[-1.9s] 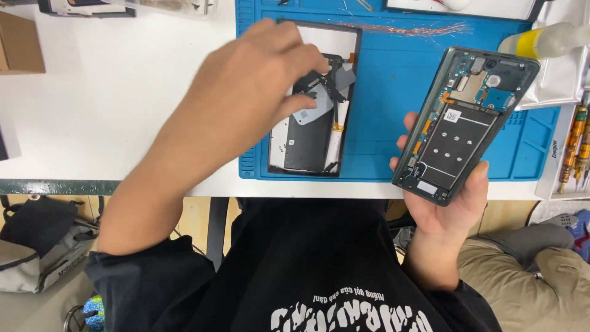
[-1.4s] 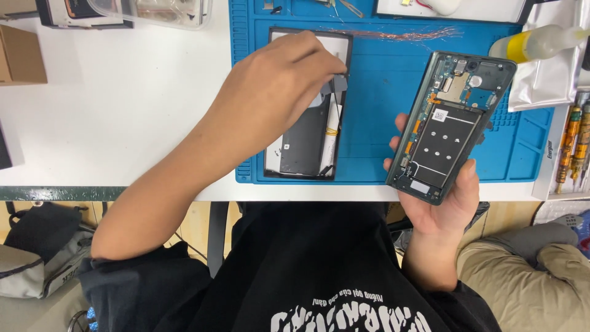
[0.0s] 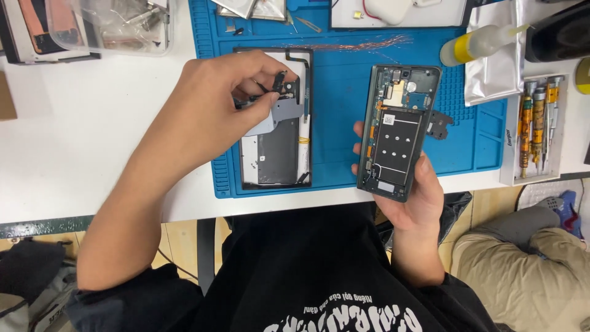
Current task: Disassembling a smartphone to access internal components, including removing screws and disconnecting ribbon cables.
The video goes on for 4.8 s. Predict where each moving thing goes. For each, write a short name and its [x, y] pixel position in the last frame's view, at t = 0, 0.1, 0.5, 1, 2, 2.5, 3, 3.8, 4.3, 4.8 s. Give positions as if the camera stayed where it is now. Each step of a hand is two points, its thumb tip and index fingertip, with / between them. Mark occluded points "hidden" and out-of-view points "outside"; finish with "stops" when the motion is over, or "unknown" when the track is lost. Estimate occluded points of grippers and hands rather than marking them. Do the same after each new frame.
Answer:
opened foldable smartphone: [398, 132] [398, 133] [380, 128] [378, 126] [400, 132] [401, 133] [407, 129] [380, 114] [401, 123] [398, 124]
gray charging coil and cover assembly: [274, 109] [273, 111] [273, 117] [273, 122] [276, 125] [283, 126] [284, 114] [262, 73] [275, 108] [277, 110]
left hand: [268, 97]/[286, 82] [267, 100]/[290, 82] [270, 113]/[293, 85] [275, 116]/[295, 92] [275, 118]/[304, 95] [280, 125]/[311, 96] [279, 113]/[301, 57] [254, 61]/[242, 6] [267, 100]/[283, 49] [272, 108]/[288, 61]
right hand: [421, 162]/[384, 115] [417, 166]/[381, 118] [359, 152]/[439, 135] [356, 150]/[445, 135] [443, 154]/[382, 121] [444, 159]/[381, 122] [424, 167]/[402, 106] [364, 141]/[426, 96] [439, 143]/[386, 110] [435, 147]/[382, 111]

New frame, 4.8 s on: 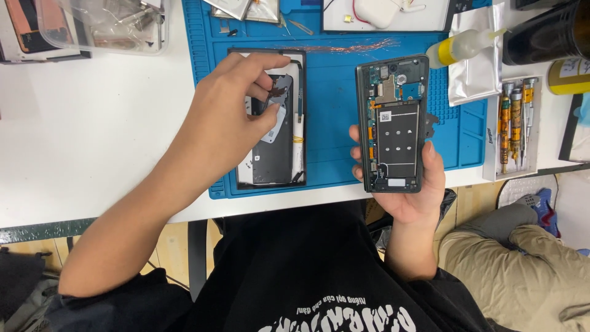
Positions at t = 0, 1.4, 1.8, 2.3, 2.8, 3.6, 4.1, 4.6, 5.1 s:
gray charging coil and cover assembly: [276, 111] [267, 110] [278, 95] [273, 99] [267, 103] stops
thin black bracket strip: [214, 122] [214, 122] [214, 122] [214, 122] [214, 122] [220, 128] [222, 124] [271, 151] [256, 159]
left hand: [271, 109]/[287, 63] [277, 111]/[295, 67] [282, 110]/[290, 46] [296, 102]/[305, 74] [180, 130]/[173, 102] [209, 128]/[208, 109] [215, 136]/[214, 132] [264, 165]/[254, 162] [238, 164]/[234, 161]
right hand: [429, 145]/[377, 112] [398, 157]/[429, 99] [409, 165]/[415, 98] [400, 155]/[403, 91] [419, 145]/[387, 101] [429, 146]/[377, 114] [431, 151]/[376, 118] [433, 154]/[376, 123] [429, 159]/[382, 115]

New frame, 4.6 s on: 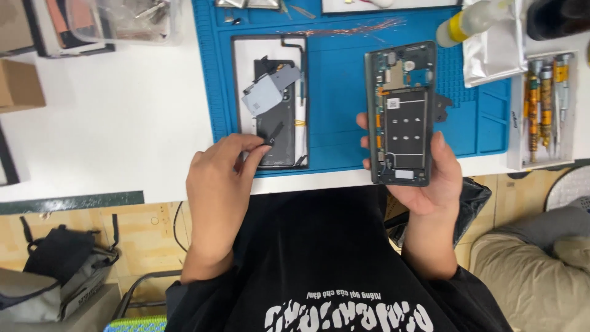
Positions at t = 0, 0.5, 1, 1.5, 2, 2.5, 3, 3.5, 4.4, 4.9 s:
opened foldable smartphone: [401, 113] [407, 113] [400, 117] [396, 119] [388, 119] [371, 103] [361, 104] [364, 105] [359, 102] [359, 102]
thin black bracket strip: [273, 135] [254, 140] [260, 140] [261, 137] [261, 137] [261, 137] [261, 137] [262, 126] [361, 109] [353, 116]
left hand: [266, 149]/[256, 145] [237, 145]/[233, 142] [256, 144]/[253, 142] [340, 175]/[331, 146] [380, 190]/[348, 132] [303, 166]/[290, 150] [260, 135]/[249, 134] [255, 131]/[251, 132] [348, 146]/[328, 122] [351, 151]/[334, 145]
right hand: [437, 135]/[381, 106] [431, 140]/[387, 97] [426, 143]/[386, 101] [423, 150]/[392, 102] [427, 139]/[395, 112] [382, 115]/[379, 91] [376, 113]/[381, 81] [363, 126]/[387, 92] [362, 116]/[363, 112] [356, 111]/[359, 105]

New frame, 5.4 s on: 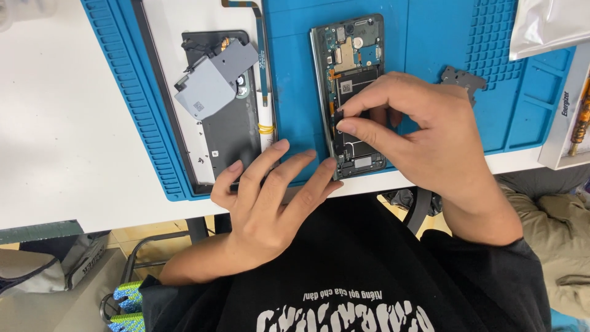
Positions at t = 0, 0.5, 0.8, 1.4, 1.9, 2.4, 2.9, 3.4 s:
thin black bracket strip: [338, 129] [335, 122] [335, 118] [337, 114] [334, 110] [333, 108] [333, 106] [333, 119]
left hand: [341, 174]/[327, 167] [340, 168]/[339, 159] [341, 172]/[340, 155] [341, 170]/[342, 154] [334, 164]/[337, 153] [338, 173]/[337, 150] [338, 164]/[335, 149] [340, 199]/[341, 185]
right hand: [340, 124]/[346, 114] [341, 119]/[335, 104] [341, 109]/[336, 93] [371, 118]/[358, 108] [364, 136]/[339, 122] [358, 137]/[334, 117] [358, 121]/[335, 110] outside

